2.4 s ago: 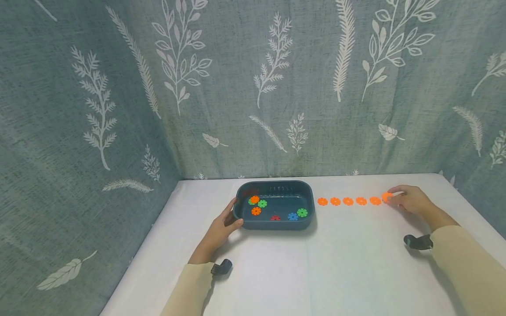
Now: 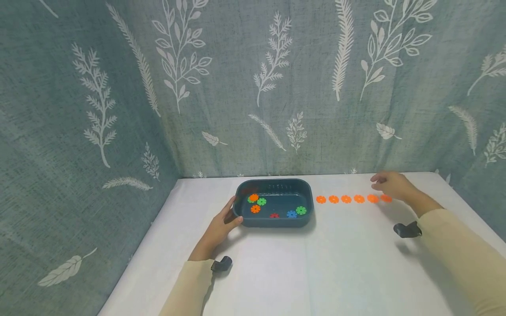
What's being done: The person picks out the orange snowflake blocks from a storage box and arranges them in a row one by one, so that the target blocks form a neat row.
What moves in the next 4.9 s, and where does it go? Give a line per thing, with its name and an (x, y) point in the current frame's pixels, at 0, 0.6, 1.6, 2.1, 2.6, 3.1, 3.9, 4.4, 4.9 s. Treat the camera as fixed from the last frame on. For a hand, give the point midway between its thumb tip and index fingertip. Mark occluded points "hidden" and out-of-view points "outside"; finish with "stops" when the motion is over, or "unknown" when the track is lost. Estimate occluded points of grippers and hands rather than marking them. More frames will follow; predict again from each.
right hand: (363, 184) (331, 183) (296, 183) (280, 188) (265, 198) (255, 203) (248, 207) stops

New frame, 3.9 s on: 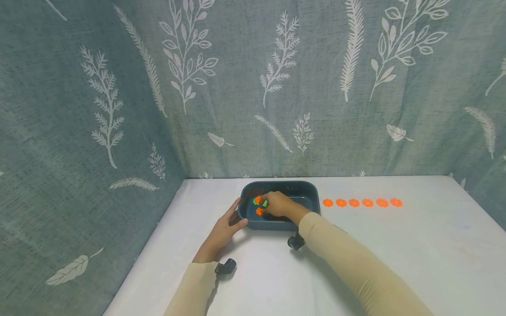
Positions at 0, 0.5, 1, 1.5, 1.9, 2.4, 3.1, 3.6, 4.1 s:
orange snowflake block: (259, 212) (260, 212) (260, 211) (261, 209) (266, 206) (274, 200) (290, 194) (306, 193) (320, 190)
right hand: (253, 209) (254, 212) (254, 210) (255, 208) (259, 206) (267, 199) (282, 193) (299, 193) (314, 190)

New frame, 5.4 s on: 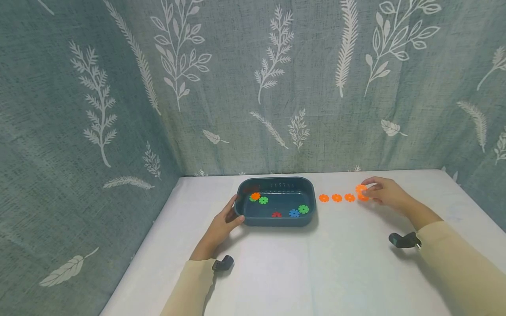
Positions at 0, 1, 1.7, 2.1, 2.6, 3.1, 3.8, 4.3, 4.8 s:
orange snowflake block: (361, 189) (390, 190) (403, 191) (404, 193) stops
right hand: (353, 189) (382, 189) (397, 189) (399, 193) (399, 194) (399, 196) (397, 186) (376, 177) (343, 174)

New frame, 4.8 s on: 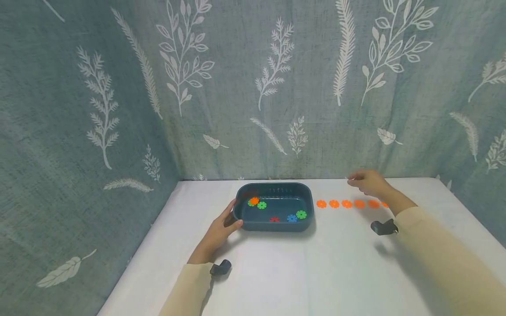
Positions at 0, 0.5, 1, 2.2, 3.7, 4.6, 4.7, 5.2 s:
right hand: (340, 180) (314, 178) (292, 182) (258, 193) (247, 200) (249, 206) stops

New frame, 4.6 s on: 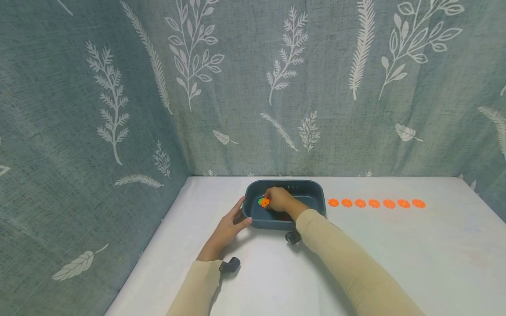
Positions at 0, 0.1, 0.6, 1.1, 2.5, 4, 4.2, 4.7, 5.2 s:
orange snowflake block: (265, 202) (265, 202) (264, 201) (266, 198) (302, 192) (353, 191) (359, 191) (373, 194) (388, 195)
right hand: (259, 203) (259, 203) (256, 201) (258, 198) (292, 191) (343, 190) (349, 190) (364, 194) (377, 195)

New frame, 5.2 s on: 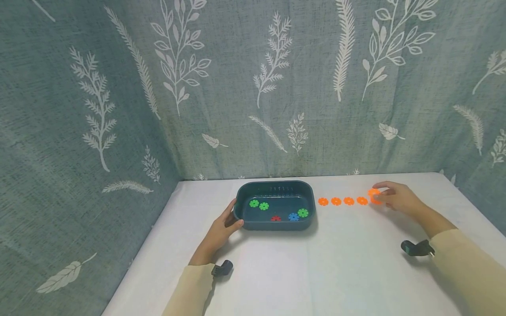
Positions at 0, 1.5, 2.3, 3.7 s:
orange snowflake block: (374, 192) (409, 192) (418, 196) (417, 198)
right hand: (364, 192) (402, 193) (413, 196) (413, 200)

